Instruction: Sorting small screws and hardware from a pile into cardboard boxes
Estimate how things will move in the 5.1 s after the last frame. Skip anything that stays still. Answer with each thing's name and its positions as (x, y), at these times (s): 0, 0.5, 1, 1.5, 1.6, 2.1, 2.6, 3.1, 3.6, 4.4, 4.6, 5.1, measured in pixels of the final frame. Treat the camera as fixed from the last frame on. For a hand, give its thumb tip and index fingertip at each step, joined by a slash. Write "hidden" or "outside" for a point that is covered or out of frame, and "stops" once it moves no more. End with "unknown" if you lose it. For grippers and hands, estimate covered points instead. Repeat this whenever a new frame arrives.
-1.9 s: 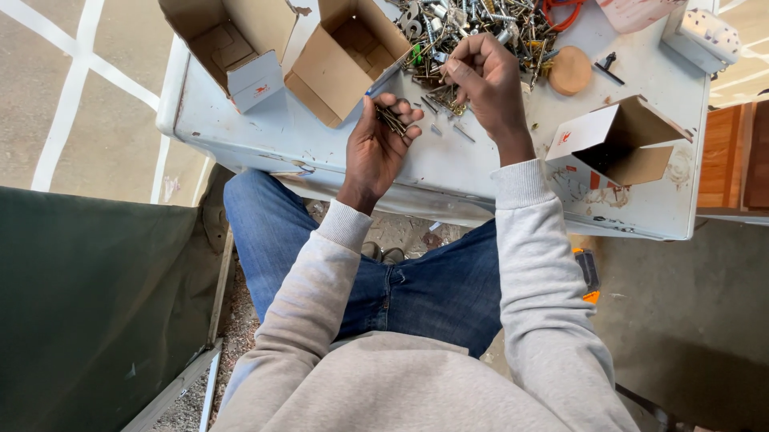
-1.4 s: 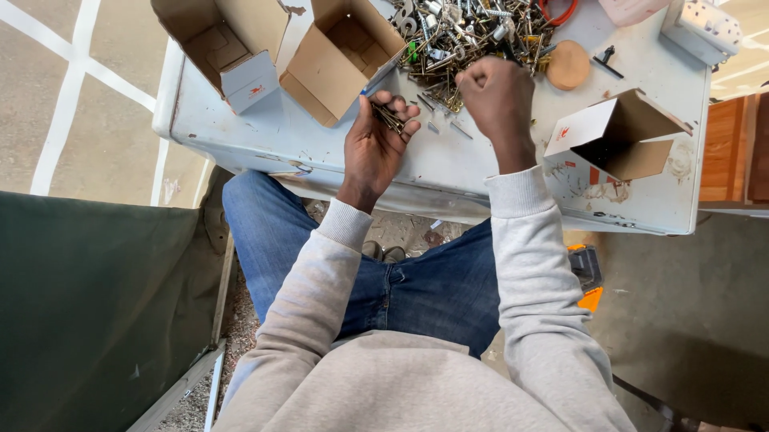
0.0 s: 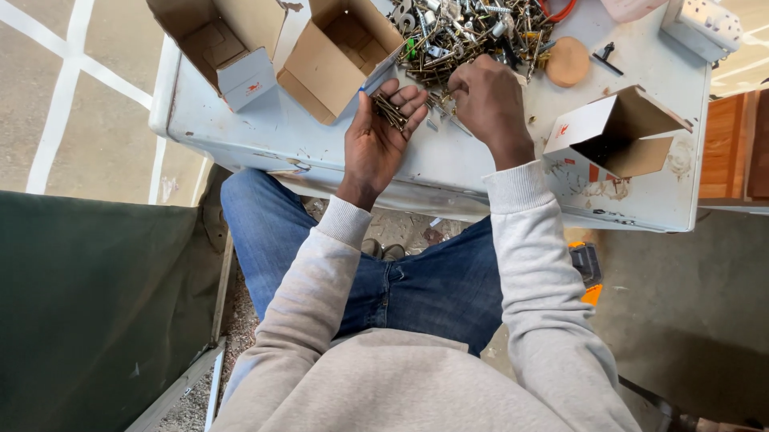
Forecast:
bunch of brass screws: (389, 112) (389, 112) (390, 111) (390, 111) (391, 112) (389, 111) (388, 111) (389, 110) (388, 111) (381, 135) (382, 136) (384, 130)
left hand: (363, 93)/(397, 83) (362, 93)/(396, 86) (362, 92)/(397, 79) (361, 95)/(392, 85) (363, 95)/(394, 88) (360, 96)/(393, 89) (357, 95)/(393, 84) (360, 94)/(393, 83) (359, 94)/(394, 84) (366, 92)/(382, 123) (367, 91)/(381, 123) (364, 95)/(387, 106)
right hand: (458, 91)/(453, 88) (454, 99)/(454, 98) (420, 90)/(408, 90) (435, 106)/(443, 104) (442, 106)/(442, 106) (439, 103)/(440, 91) (445, 88)/(446, 91) (441, 85)/(448, 92) (436, 80)/(436, 86) (462, 88)/(472, 88) (460, 88)/(470, 85) (467, 92)/(470, 90)

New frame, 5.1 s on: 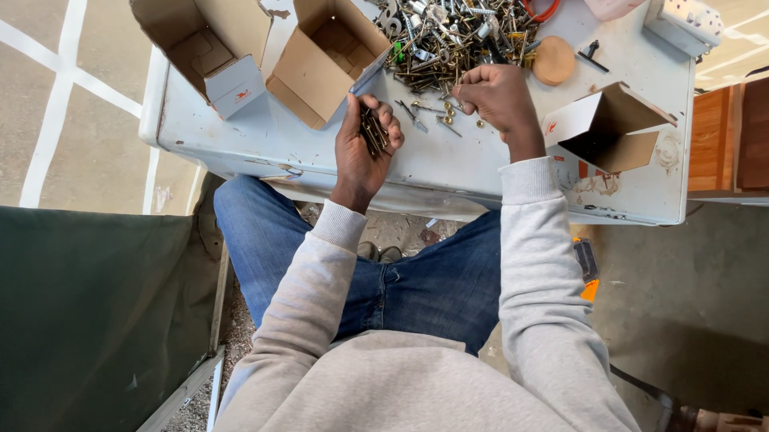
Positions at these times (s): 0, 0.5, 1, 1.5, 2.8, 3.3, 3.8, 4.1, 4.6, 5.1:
brass screw: (458, 79) (467, 93) (410, 90) hidden hidden hidden hidden hidden hidden hidden
brass screw: hidden hidden hidden hidden hidden (471, 69) (417, 103) (397, 110) hidden hidden
left hand: (351, 97)/(375, 107) (350, 96)/(376, 103) (352, 96)/(383, 85) (352, 98)/(378, 90) (354, 93)/(384, 89) (353, 96)/(383, 90) (354, 94)/(385, 84) (354, 95)/(381, 85) stops
right hand: (454, 92)/(457, 90) (470, 86)/(470, 84) (428, 91)/(426, 87) (407, 113)/(409, 105) (463, 80)/(475, 71) (468, 73)/(470, 82) (411, 111)/(414, 126) (399, 108)/(398, 118) (457, 60)/(455, 73) (449, 92)/(458, 98)

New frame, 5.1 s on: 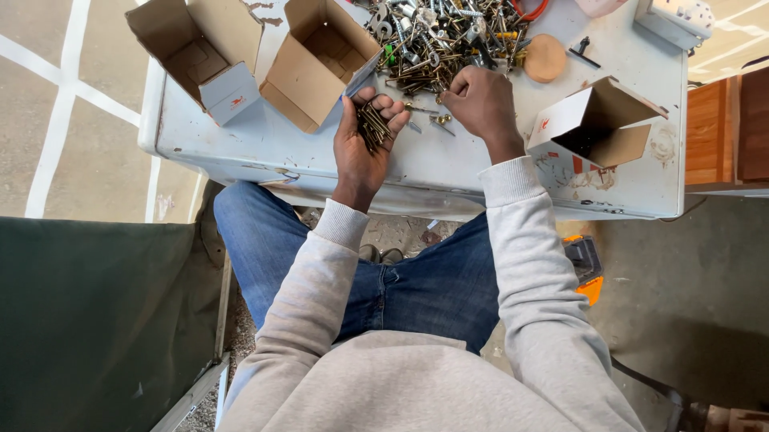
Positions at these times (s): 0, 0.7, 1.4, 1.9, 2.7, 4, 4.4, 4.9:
brass screw: hidden hidden hidden (450, 67) (386, 112) hidden hidden hidden
brass screw: hidden hidden hidden hidden hidden (444, 92) (453, 83) (416, 80)
left hand: (345, 99)/(373, 93) (343, 101)/(372, 95) (345, 101)/(374, 95) (342, 103)/(374, 95) (346, 99)/(378, 81) (342, 101)/(368, 112) (343, 102)/(369, 110) (347, 100)/(377, 90)
right hand: (441, 92)/(450, 98) (434, 89)/(459, 75) (439, 82)/(447, 93) (450, 76)/(452, 75) (387, 102)/(386, 101) (442, 96)/(447, 87) (459, 82)/(457, 78) (433, 88)/(428, 80)

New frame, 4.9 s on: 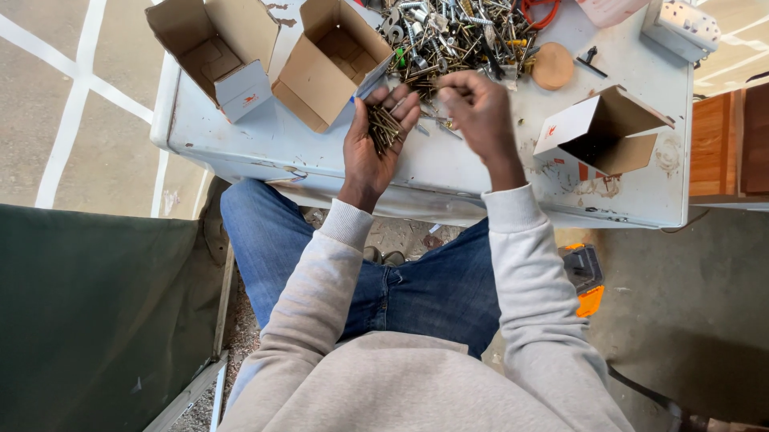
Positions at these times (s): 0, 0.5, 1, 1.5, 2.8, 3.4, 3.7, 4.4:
brass screw: hidden hidden (457, 86) (473, 85) (404, 149) (387, 125) (389, 123) hidden
right hand: (443, 91)/(438, 83) (426, 89)/(441, 71) (453, 84)/(454, 85) (480, 84)/(479, 85) (407, 133)/(412, 121) (388, 122)/(398, 108) (392, 112)/(406, 102) (400, 103)/(409, 98)

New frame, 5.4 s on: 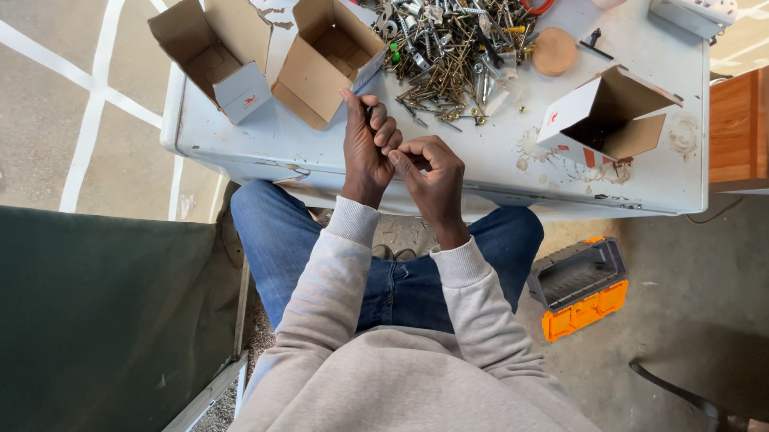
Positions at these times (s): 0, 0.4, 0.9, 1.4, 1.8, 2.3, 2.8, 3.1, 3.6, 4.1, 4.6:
bunch of brass screws: (371, 124) (369, 124) (373, 131) (378, 131) (373, 125) (375, 125) (376, 124) (383, 127) (383, 132) (388, 127) (393, 127)
brass screw: hidden hidden hidden hidden hidden hidden hidden hidden (464, 78) (460, 79) (424, 101)
left hand: (341, 94)/(374, 102) (337, 95)/(371, 106) (343, 98)/(375, 107) (347, 95)/(380, 103) (345, 94)/(375, 107) (363, 92)/(384, 101) (346, 102)/(382, 109) (358, 94)/(388, 107) (358, 97)/(389, 110) (357, 100)/(393, 100) (360, 99)/(396, 97)
right hand: (394, 146)/(401, 149) (389, 147)/(399, 148) (387, 147)/(392, 150) (391, 141)/(393, 147) (379, 149)/(397, 150) (404, 156)/(413, 150) (488, 116)/(491, 110) (456, 66)/(468, 84) (468, 77)/(468, 74) (461, 69)/(460, 72) (404, 104)/(408, 105)

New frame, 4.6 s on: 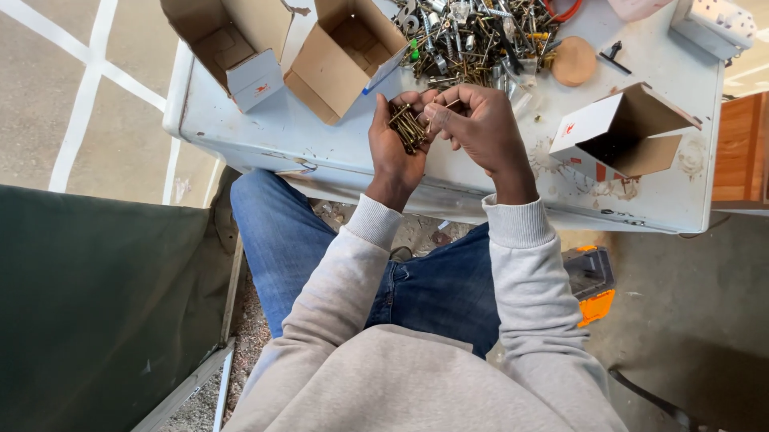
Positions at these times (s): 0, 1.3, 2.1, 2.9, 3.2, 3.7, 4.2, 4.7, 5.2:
brass screw: hidden hidden hidden (488, 86) (482, 81) (470, 68) (421, 108) (430, 118) (416, 117)
right hand: (427, 107)/(430, 109) (424, 101)/(415, 99) (474, 91)/(479, 84) (484, 79)/(491, 82) (473, 85)/(483, 98) (468, 75)/(467, 79) (424, 116)/(427, 110) (429, 124)/(422, 106) (421, 130)/(422, 116)

